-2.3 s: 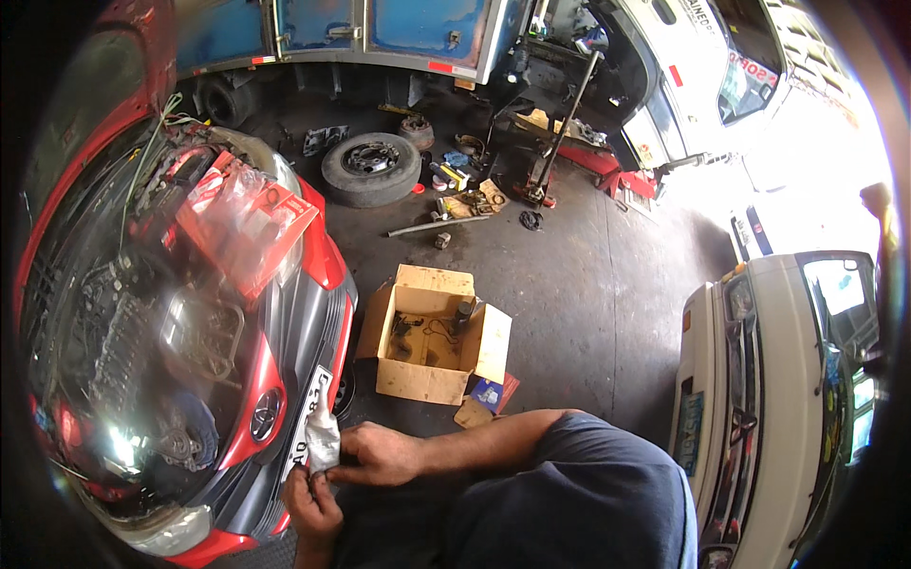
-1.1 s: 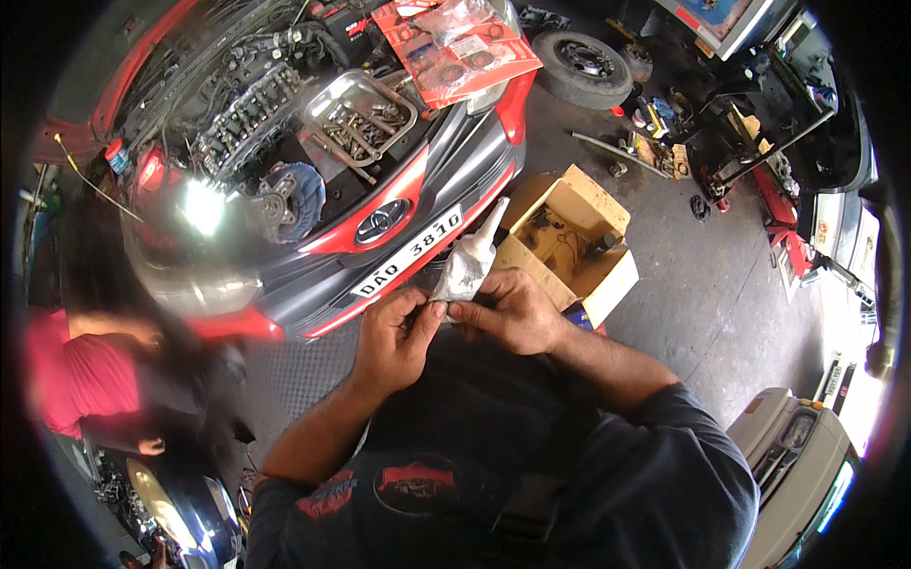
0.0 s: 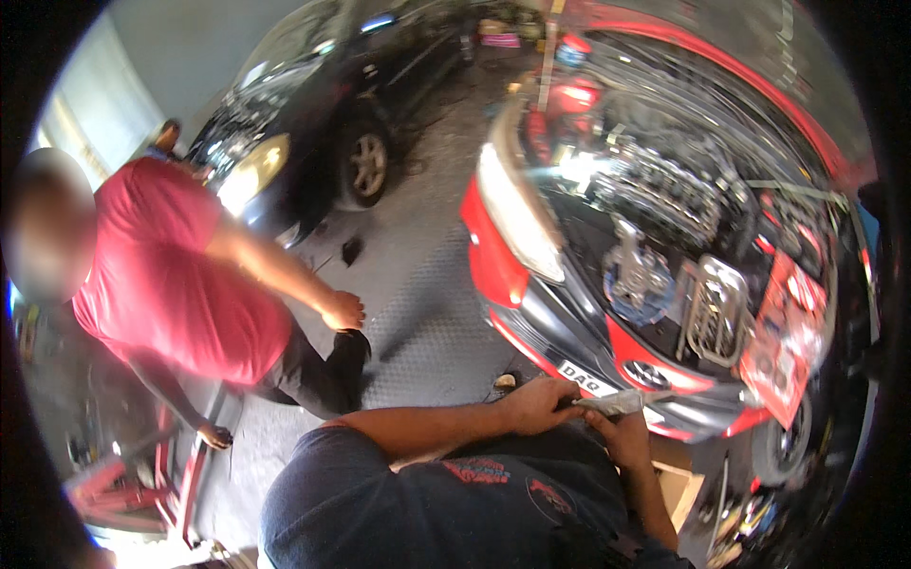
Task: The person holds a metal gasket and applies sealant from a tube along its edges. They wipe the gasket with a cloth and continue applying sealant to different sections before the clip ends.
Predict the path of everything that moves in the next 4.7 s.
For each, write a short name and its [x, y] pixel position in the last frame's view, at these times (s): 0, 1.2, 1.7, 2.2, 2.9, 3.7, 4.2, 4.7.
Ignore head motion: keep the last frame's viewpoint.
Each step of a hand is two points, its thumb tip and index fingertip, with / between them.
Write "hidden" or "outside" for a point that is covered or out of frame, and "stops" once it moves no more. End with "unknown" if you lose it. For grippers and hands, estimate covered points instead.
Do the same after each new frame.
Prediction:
silver sealant tube with white nozzle: [619, 404] [526, 287] [539, 298] [562, 269] [700, 331] [643, 327] [714, 324] [719, 308]
left hand: [582, 414]/[574, 405] [511, 325]/[503, 325] [530, 334]/[521, 338] [549, 317]/[542, 316] [647, 331]/[650, 348] [669, 342]/[674, 340] [664, 318]/[663, 317] [675, 312]/[679, 305]
right hand: [588, 417]/[594, 406] [516, 322]/[514, 320] [544, 333]/[531, 331] [557, 294]/[544, 292] [730, 303]/[712, 299] [642, 336]/[666, 331] [760, 326]/[752, 320] [745, 292]/[730, 290]

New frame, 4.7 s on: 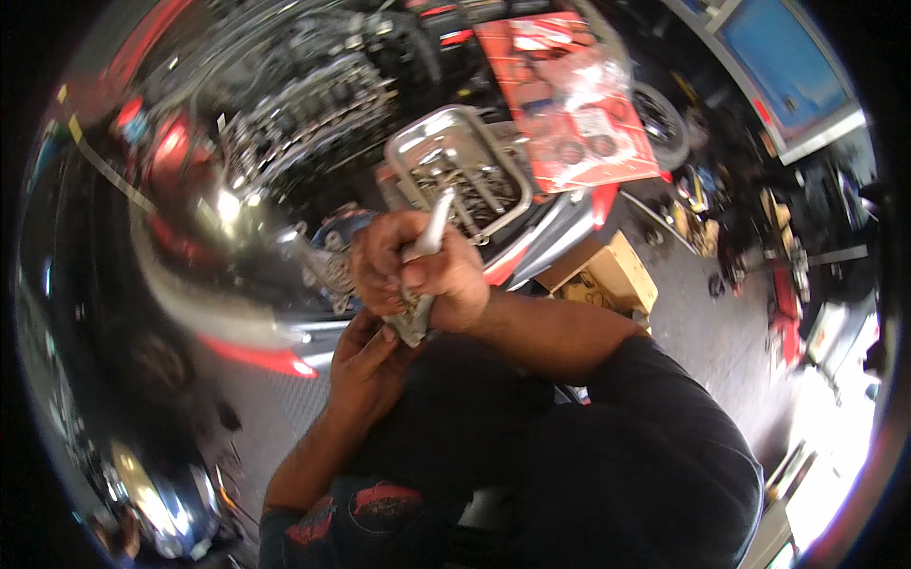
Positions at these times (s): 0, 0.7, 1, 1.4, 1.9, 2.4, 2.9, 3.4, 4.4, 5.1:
silver sealant tube with white nozzle: [419, 277] [322, 322] [342, 307] [351, 272] [358, 292] [296, 283] [270, 319] [267, 326] [271, 328] [265, 262]
left hand: [382, 328]/[385, 296] [341, 354]/[334, 337] [366, 342]/[359, 328] [366, 299]/[375, 290] [324, 302]/[342, 297] [278, 266]/[300, 263] [248, 292]/[281, 314] [247, 299]/[277, 322] [250, 301]/[276, 328] [272, 248]/[279, 245]
right hand: [410, 280]/[395, 280] [280, 331]/[289, 337] [320, 332]/[315, 316] [342, 289]/[343, 269] [354, 298]/[358, 293] [305, 297]/[319, 277] [270, 310]/[262, 275] [274, 326]/[268, 286] [287, 322]/[266, 288] [312, 263]/[292, 236]

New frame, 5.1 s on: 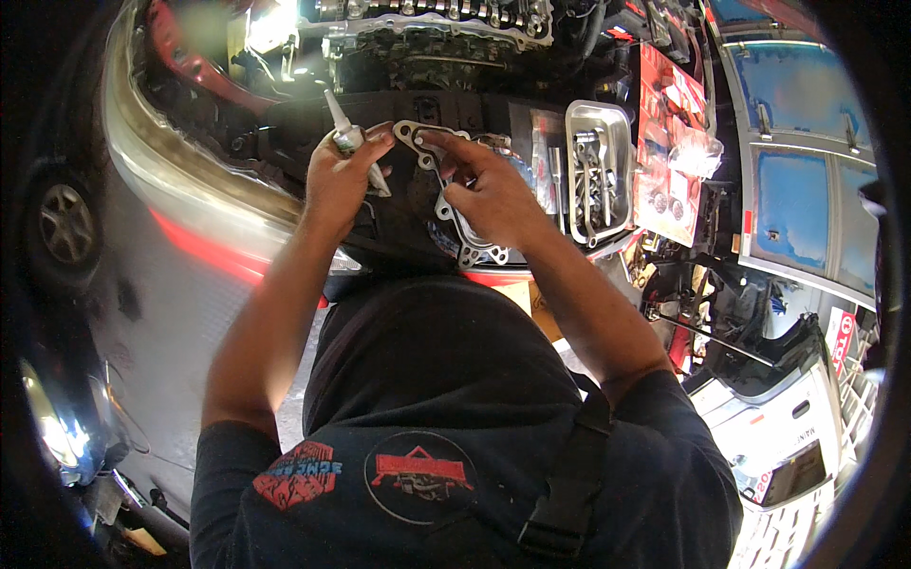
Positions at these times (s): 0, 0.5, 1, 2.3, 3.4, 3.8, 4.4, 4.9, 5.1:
right hand: [456, 191]/[430, 137] [449, 181]/[424, 126] [452, 179]/[428, 139] [462, 180]/[423, 142] [451, 179]/[425, 142] [464, 178]/[439, 152] [463, 178]/[438, 152] [468, 186]/[443, 158] [467, 181]/[439, 152]

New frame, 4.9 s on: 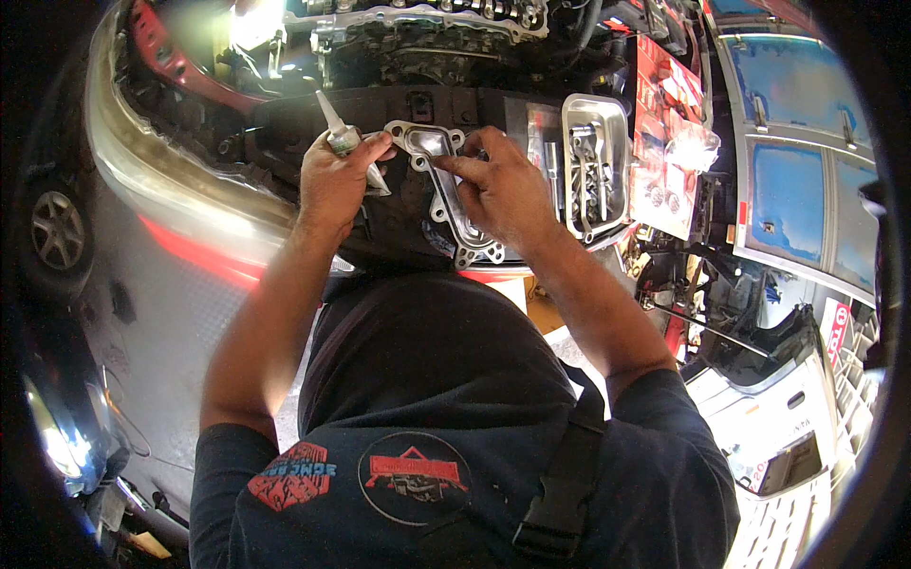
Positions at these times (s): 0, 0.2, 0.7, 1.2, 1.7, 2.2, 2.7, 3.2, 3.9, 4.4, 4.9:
silver sealant tube with white nozzle: [347, 144] [346, 144] [345, 143] [345, 145] [346, 145] [344, 146] [371, 234] [391, 273] [354, 227] [352, 178] [350, 159]
left hand: [385, 135]/[375, 138] [385, 136]/[375, 138] [384, 135]/[373, 140] [381, 135]/[371, 139] [384, 135]/[372, 137] [381, 135]/[370, 140] [341, 182]/[373, 225] [375, 222]/[387, 254] [322, 180]/[361, 230] [314, 136]/[361, 141] [311, 114]/[350, 113]
right hand: [462, 184]/[436, 156] [461, 180]/[432, 150] [462, 193]/[435, 159] [465, 219]/[439, 180] [462, 213]/[438, 174] [460, 216]/[441, 179] [460, 234]/[436, 174] [473, 288]/[440, 236] [461, 201]/[432, 157] [469, 227]/[437, 181] [464, 222]/[431, 174]

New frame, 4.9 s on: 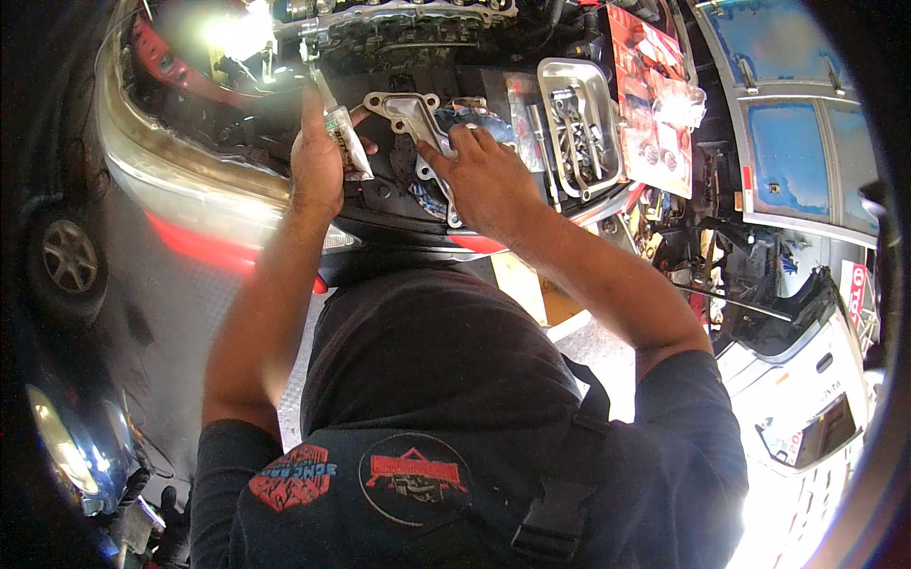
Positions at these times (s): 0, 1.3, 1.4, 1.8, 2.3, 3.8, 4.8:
silver sealant tube with white nozzle: [343, 131] [329, 142] [332, 166] [367, 210] [391, 190] [357, 144] [351, 148]
left hand: [303, 88]/[340, 95] [291, 110]/[338, 123] [298, 132]/[348, 160] [345, 164]/[362, 199] [375, 160]/[391, 199] [318, 103]/[367, 112] [315, 104]/[354, 106]
right hand: [457, 182]/[421, 139] [453, 197]/[443, 162] [443, 193]/[433, 153] [426, 202]/[383, 150] [452, 178]/[420, 142] [476, 182]/[437, 142] [463, 182]/[425, 143]

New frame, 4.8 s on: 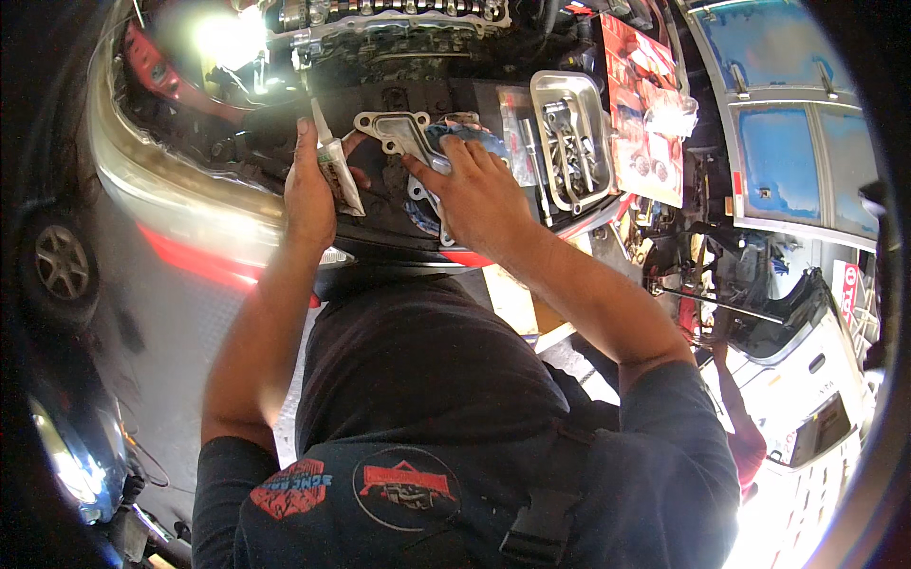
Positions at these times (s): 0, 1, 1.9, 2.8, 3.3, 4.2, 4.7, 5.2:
silver sealant tube with white nozzle: [335, 164] [375, 243] [364, 202] [351, 187] [382, 234] [338, 177] [338, 176] [330, 170]
left hand: [298, 120]/[337, 119] [355, 202]/[372, 234] [327, 158]/[381, 165] [308, 145]/[367, 172] [365, 190]/[374, 225] [290, 141]/[356, 144] [292, 137]/[352, 143] [284, 129]/[340, 157]
right hand: [447, 196]/[409, 157] [432, 241]/[401, 195] [419, 220]/[417, 166] [440, 253]/[433, 203] [439, 238]/[415, 190] [452, 190]/[407, 156] [442, 176]/[402, 140] [465, 223]/[426, 192]

